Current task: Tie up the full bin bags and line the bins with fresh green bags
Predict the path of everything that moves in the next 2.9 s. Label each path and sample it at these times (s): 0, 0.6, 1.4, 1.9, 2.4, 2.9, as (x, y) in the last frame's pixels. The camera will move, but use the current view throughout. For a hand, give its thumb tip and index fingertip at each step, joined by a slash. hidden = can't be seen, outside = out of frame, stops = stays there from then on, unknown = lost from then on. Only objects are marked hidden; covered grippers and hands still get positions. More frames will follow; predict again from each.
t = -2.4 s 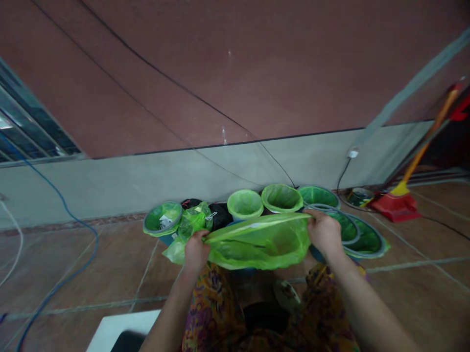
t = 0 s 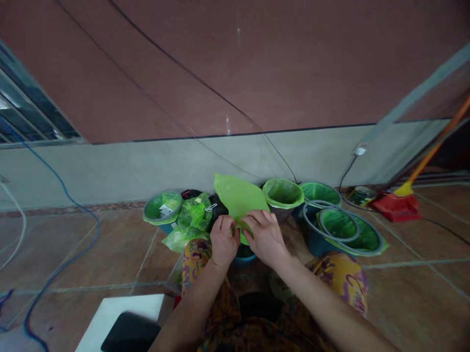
green bin bag: (241, 203) (235, 218) (245, 226) (246, 236) (247, 252) (249, 239)
left hand: (231, 228)/(235, 229) (218, 231)/(225, 225) (211, 230)/(217, 215) (214, 226)/(217, 215) (210, 228)/(215, 218) (207, 225)/(211, 218)
right hand: (246, 231)/(241, 222) (265, 217)/(261, 217) (266, 217)/(259, 213) (261, 232)/(260, 212) (269, 214)/(261, 210) (266, 228)/(268, 207)

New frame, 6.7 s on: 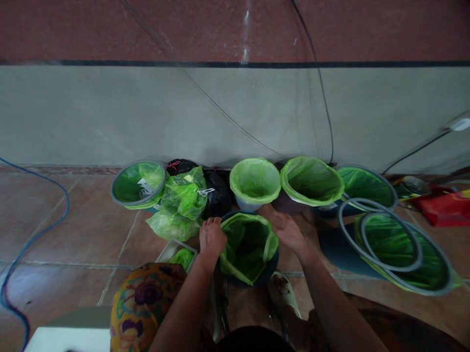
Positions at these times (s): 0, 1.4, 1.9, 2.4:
left hand: (218, 230)/(221, 222) (229, 213)/(226, 218) unknown
right hand: (271, 226)/(269, 215) (261, 212)/(261, 216) unknown

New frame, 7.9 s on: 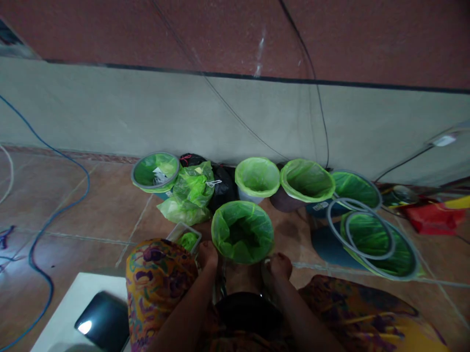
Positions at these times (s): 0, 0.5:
left hand: (211, 244)/(214, 245) (219, 231)/(213, 224)

